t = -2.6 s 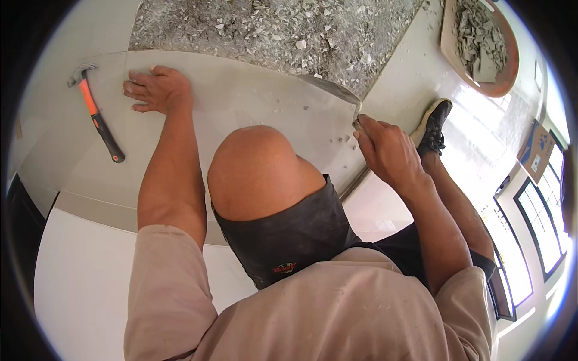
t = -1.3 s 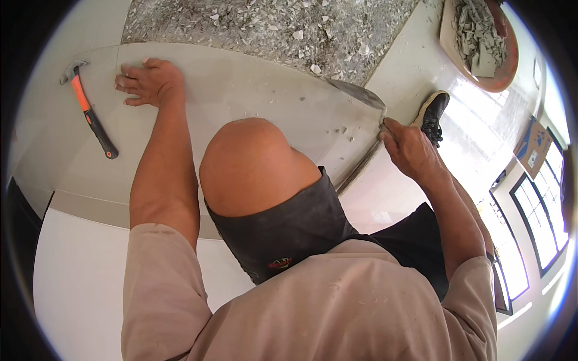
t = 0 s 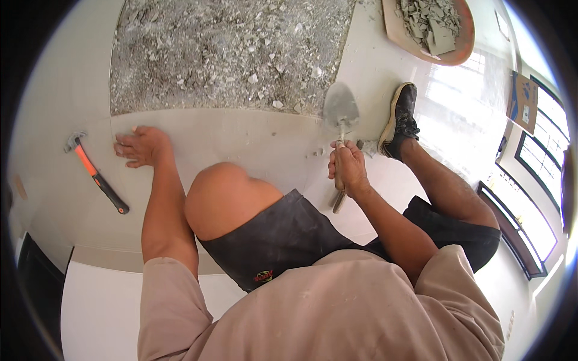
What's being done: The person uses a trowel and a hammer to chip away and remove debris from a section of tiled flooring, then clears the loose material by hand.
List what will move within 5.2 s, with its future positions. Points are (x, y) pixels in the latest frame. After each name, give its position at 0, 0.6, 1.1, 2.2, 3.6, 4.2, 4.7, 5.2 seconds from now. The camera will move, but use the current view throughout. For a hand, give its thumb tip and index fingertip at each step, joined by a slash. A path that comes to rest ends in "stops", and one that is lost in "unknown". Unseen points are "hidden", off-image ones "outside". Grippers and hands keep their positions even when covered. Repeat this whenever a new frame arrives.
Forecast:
steel trowel with wooden handle: (342, 123) (359, 88) (345, 96) (346, 108) (342, 145) (377, 109) stops
right hand: (338, 141)/(333, 148) (364, 101)/(362, 104) (351, 109)/(349, 112) (360, 120)/(362, 121) (345, 155)/(352, 158) (338, 119)/(345, 100) (330, 109)/(333, 88) (362, 126)/(373, 126)

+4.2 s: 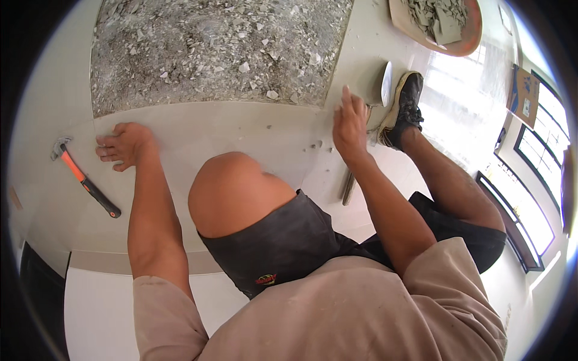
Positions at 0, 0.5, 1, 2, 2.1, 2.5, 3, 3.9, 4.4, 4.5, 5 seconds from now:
steel trowel with wooden handle: (382, 99) (379, 99) (380, 101) (349, 72) (348, 72) (348, 73) (348, 76) (345, 85) (345, 86) stops
right hand: (339, 110)/(348, 89) (332, 99)/(335, 76) (364, 116)/(376, 117) (354, 80)/(351, 92) (352, 80)/(350, 91) (354, 83)/(351, 93) (351, 85)/(349, 94) (350, 94)/(348, 104) (348, 94)/(345, 105) (348, 96)/(346, 106) (346, 99)/(343, 109)

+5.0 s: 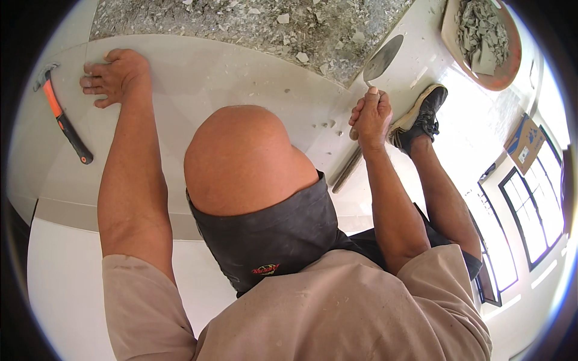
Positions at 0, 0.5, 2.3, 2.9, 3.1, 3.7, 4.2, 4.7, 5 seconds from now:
steel trowel with wooden handle: (372, 77) (370, 69) (316, 106) (322, 106) (310, 112) (299, 117) (289, 129) (459, 72) (489, 100)
right hand: (373, 87)/(365, 96) (367, 86)/(361, 96) (365, 101)/(360, 112) (361, 103)/(360, 112) (371, 102)/(365, 112) (360, 106)/(357, 119) (361, 109)/(358, 119) (399, 90)/(408, 90) (381, 124)/(395, 124)

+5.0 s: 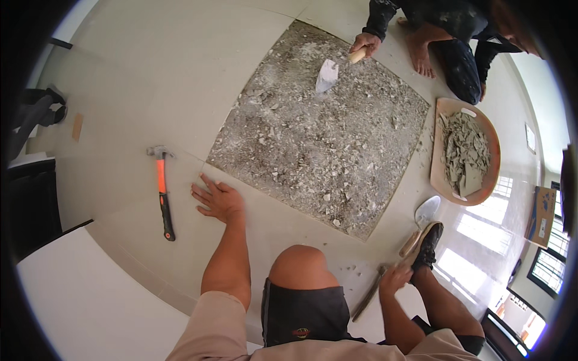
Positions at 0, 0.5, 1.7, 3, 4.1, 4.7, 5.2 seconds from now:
grey metal chipping hammer: (370, 292) (376, 291) (391, 198) (399, 147) (388, 166) (377, 176) (374, 185)
right hand: (395, 265)/(406, 263) (380, 277)/(388, 275) (391, 175)/(397, 174) (395, 146)/(392, 145) (383, 175)/(390, 174) (359, 183)/(362, 189) (356, 196)/(357, 207)

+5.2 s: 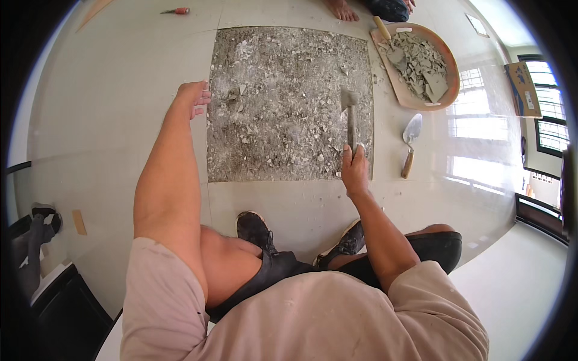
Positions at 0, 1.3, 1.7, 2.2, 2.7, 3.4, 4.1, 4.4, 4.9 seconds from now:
grey metal chipping hammer: (352, 128) (313, 126) (319, 122) (337, 132) (319, 149) (312, 125) (284, 131) (292, 150) (292, 143)
left hand: (208, 80)/(207, 86) (200, 78)/(200, 84) (196, 79)/(197, 84) (197, 77)/(198, 82) (206, 74)/(206, 79) (196, 76)/(196, 81) (184, 80)/(183, 86) (184, 79)/(186, 83) (184, 84)/(183, 86)
right hand: (346, 146)/(351, 154) (320, 146)/(328, 159) (323, 142)/(327, 159) (324, 153)/(329, 157) (321, 156)/(328, 173) (303, 151)/(309, 160) (291, 151)/(301, 165) (297, 160)/(306, 172) (299, 157)/(312, 171)

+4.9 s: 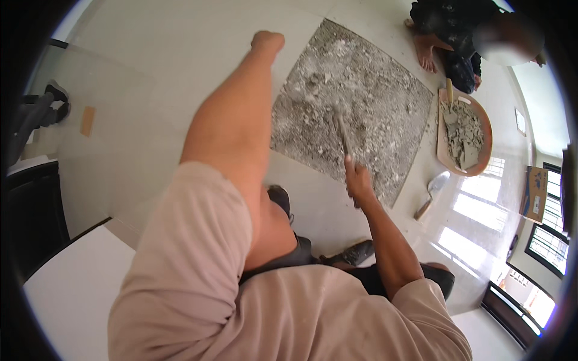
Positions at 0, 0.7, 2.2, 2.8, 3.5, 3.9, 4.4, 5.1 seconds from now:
grey metal chipping hammer: (346, 146) (345, 142) (399, 71) (412, 114) (345, 131) (403, 95) (370, 113) (369, 146)
left hand: (280, 47)/(276, 48) (287, 47)/(283, 53) (284, 45)/(276, 50) (289, 46)/(282, 51) (286, 47)/(280, 52) (287, 41)/(283, 44) (286, 48)/(278, 52) (301, 43)/(294, 47)
right hand: (348, 160)/(350, 178) (341, 157)/(344, 173) (394, 111)/(379, 126) (379, 133)/(365, 135) (354, 150)/(361, 160) (397, 131)/(394, 150) (366, 141)/(365, 157) (351, 163)/(348, 173)

